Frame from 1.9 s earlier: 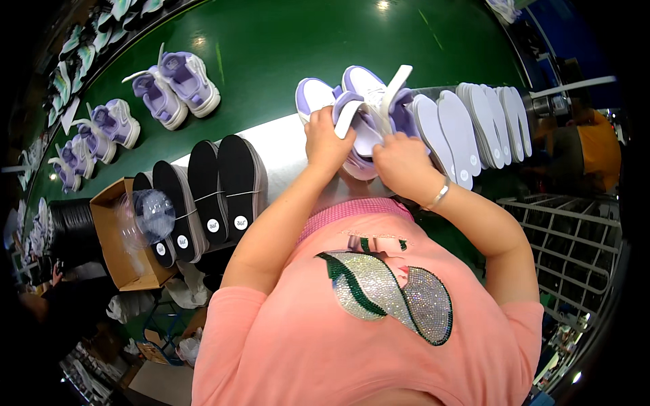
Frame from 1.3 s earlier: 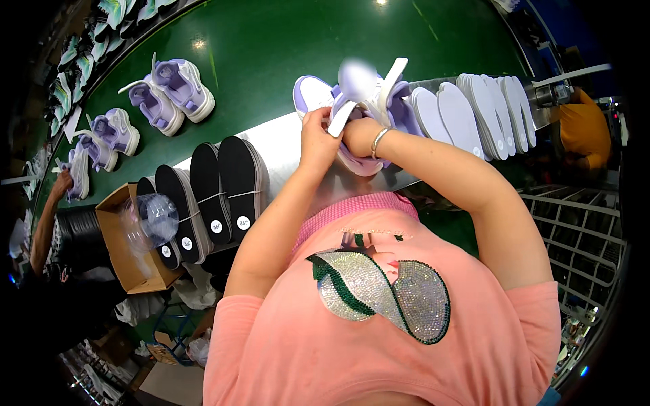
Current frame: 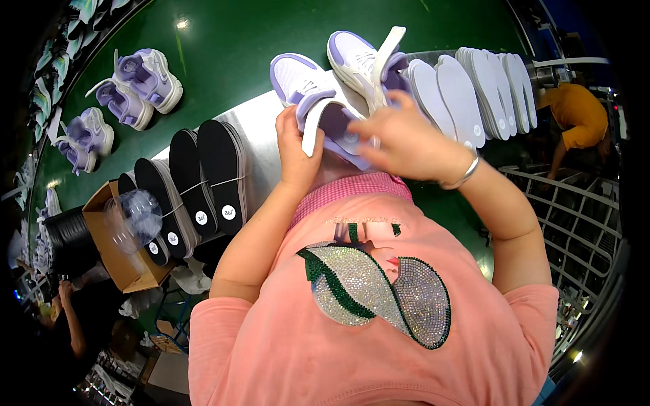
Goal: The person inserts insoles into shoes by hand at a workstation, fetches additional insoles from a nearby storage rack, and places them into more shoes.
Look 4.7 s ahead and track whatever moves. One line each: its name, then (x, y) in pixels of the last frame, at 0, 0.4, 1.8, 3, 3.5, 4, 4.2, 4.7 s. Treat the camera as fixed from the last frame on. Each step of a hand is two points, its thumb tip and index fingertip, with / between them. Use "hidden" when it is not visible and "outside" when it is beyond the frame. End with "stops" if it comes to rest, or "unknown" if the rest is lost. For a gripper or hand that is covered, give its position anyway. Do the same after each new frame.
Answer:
white and purple sneaker (left foot): (317, 107) (337, 92) (309, 98) stops
white and purple sneaker (right foot): (368, 73) (368, 73) (380, 101) (369, 84) (369, 90) (383, 92) (364, 93) (365, 101)
single white insole: (461, 99) (461, 99) hidden hidden (383, 107) (397, 112) (382, 115) (383, 121)
left hand: (318, 132)/(302, 106) (335, 112)/(324, 86) (406, 98)/(398, 85) (372, 80)/(361, 76) (367, 82)/(356, 78) (360, 101)/(351, 91) (350, 103)/(342, 92) (354, 106)/(347, 96)
right hand: (367, 150)/(361, 129) (367, 151)/(368, 153) (420, 131)/(426, 128) (379, 119)/(385, 121) (398, 134)/(405, 134) (415, 116)/(408, 103) (397, 146)/(396, 138) (395, 160)/(393, 157)

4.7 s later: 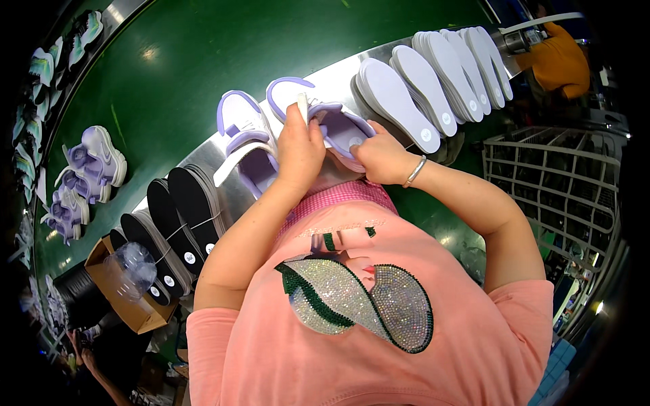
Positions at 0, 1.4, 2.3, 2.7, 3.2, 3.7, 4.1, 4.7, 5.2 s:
white and purple sneaker (left foot): (249, 144) (249, 144) (240, 162) (241, 161) (238, 166) (204, 161) (244, 159) (231, 141) (239, 114)
white and purple sneaker (right foot): (321, 120) (326, 93) (314, 121) (319, 123) (298, 134) (280, 123) (290, 123) (289, 130) (301, 112)
single white insole: hidden hidden hidden (263, 167) (263, 168) (254, 169) (275, 171) hidden hidden
single white insole: (345, 134) hidden hidden hidden hidden (312, 132) (315, 133) (313, 145) (323, 144)
left hand: (314, 122)/(305, 112) (289, 104)/(279, 91) (282, 212)/(268, 189) (299, 203)/(283, 192) (308, 210)/(289, 192) (217, 136)/(218, 129) (241, 131)/(243, 129) (292, 162)/(251, 130) (308, 139)/(269, 99)
right hand: (369, 166)/(366, 162) (313, 130)/(315, 131) (352, 163)/(352, 160) (360, 162)/(361, 158) (340, 182)/(340, 176) (321, 177)/(325, 170) (322, 174)/(325, 175) (314, 105)/(312, 93) (312, 99)/(309, 95)

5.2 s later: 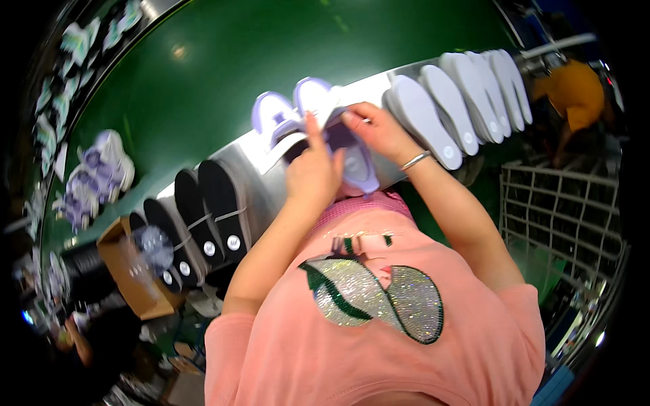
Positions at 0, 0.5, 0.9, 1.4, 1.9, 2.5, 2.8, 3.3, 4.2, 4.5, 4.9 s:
white and purple sneaker (left foot): (282, 130) (190, 106) (165, 108) stops
white and purple sneaker (right foot): (337, 132) (217, 80) (197, 78) stops
stack of white insoles: (421, 121) (421, 121) (421, 121) (377, 106) (326, 95) (327, 95) (336, 114) (379, 98) (482, 206) (487, 229) (494, 289)
stack of white insoles: (449, 109) (449, 109) (443, 90) (403, 106) (392, 98) (378, 102) (378, 102) (391, 108) (482, 228) (481, 252) (483, 333)
left hand: (337, 155)/(303, 116) (201, 79)/(168, 61) (367, 125)/(360, 126) (373, 115)/(369, 112) (300, 127)/(280, 97) (311, 134)/(283, 111) (307, 139)/(291, 108) (351, 120)/(339, 87) (464, 207)/(452, 199) (473, 228)/(458, 224) (490, 284)/(479, 278)
right hand: (343, 119)/(339, 115) (435, 119)/(444, 108) (439, 113)/(447, 108) (393, 125)/(403, 117) (389, 125)/(406, 101) (374, 132)/(392, 111) (376, 126)/(390, 106) (383, 132)/(399, 107) (467, 236)/(459, 215) (471, 253)/(463, 240) (473, 333)/(470, 322)

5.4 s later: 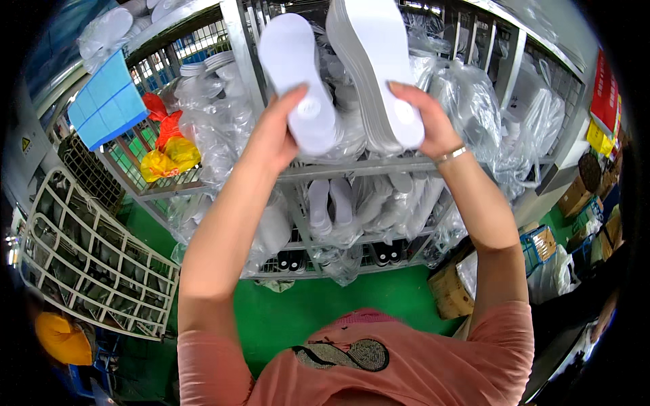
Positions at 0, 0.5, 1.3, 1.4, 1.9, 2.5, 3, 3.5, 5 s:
stack of white insoles: (300, 83) (320, 73) (343, 74) (318, 80) (318, 80) hidden hidden hidden hidden
stack of white insoles: (376, 69) (351, 71) (371, 68) (354, 77) (354, 77) hidden hidden hidden hidden
left hand: (303, 91)/(307, 87) (319, 69)/(325, 73) (349, 76)/(352, 79) (366, 98)/(346, 84) unknown
right hand: (395, 88)/(373, 88) (351, 65)/(346, 72) (374, 93)/(378, 71) (372, 110)/(376, 79) (326, 263)/(315, 244) (264, 393)/(251, 383) outside/(257, 404) (267, 399)/(259, 401) outside

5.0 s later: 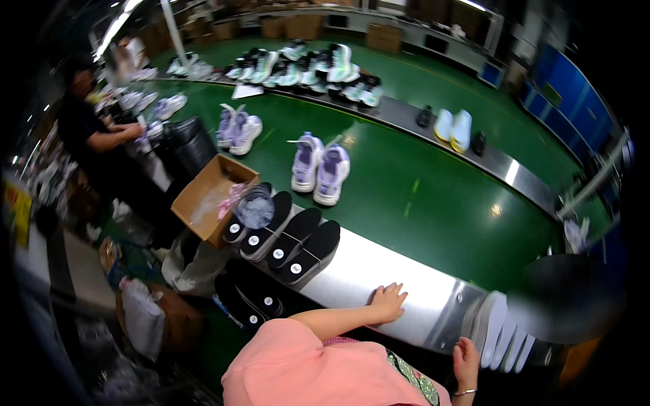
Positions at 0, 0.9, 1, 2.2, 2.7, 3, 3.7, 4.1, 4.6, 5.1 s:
black and white sneaker: hidden (528, 264) (527, 265) (510, 252) (541, 262) (547, 254) (529, 244) stops
left hand: (402, 312)/(405, 293) (392, 295)/(378, 256) (391, 296)/(377, 256) (394, 307)/(381, 268) (404, 306)/(393, 271) (403, 297)/(390, 259) (409, 260)/(407, 230) (406, 260)/(403, 247) outside outside
right hand: (457, 348)/(462, 340) (538, 277)/(549, 270) (538, 276)/(548, 270) (533, 238)/(532, 240) (551, 254)/(549, 250) (546, 247)/(543, 245) outside/(406, 405) outside outside outside

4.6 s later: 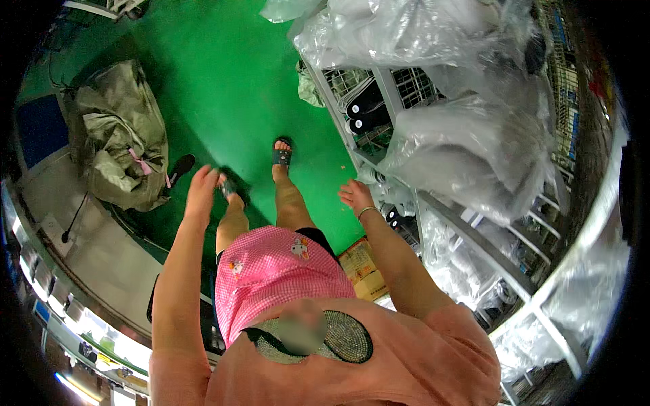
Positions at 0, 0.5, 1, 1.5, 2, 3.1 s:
stack of black insoles: (366, 99) (361, 87) (368, 90) (361, 95) (345, 110) (124, 385)
stack of black insoles: (373, 119) (373, 119) (372, 107) (370, 111) (353, 126) (69, 326)
left hand: (210, 175)/(204, 171) (344, 102)/(332, 97) (353, 103)/(336, 91) (349, 112)/(335, 100) (332, 127)/(318, 116) (152, 402)/(135, 379)
right hand: (347, 176)/(346, 180) (369, 134)/(369, 142) (365, 114)/(358, 117) (363, 123)/(354, 122) (347, 143)/(340, 141) (134, 365)/(116, 328)

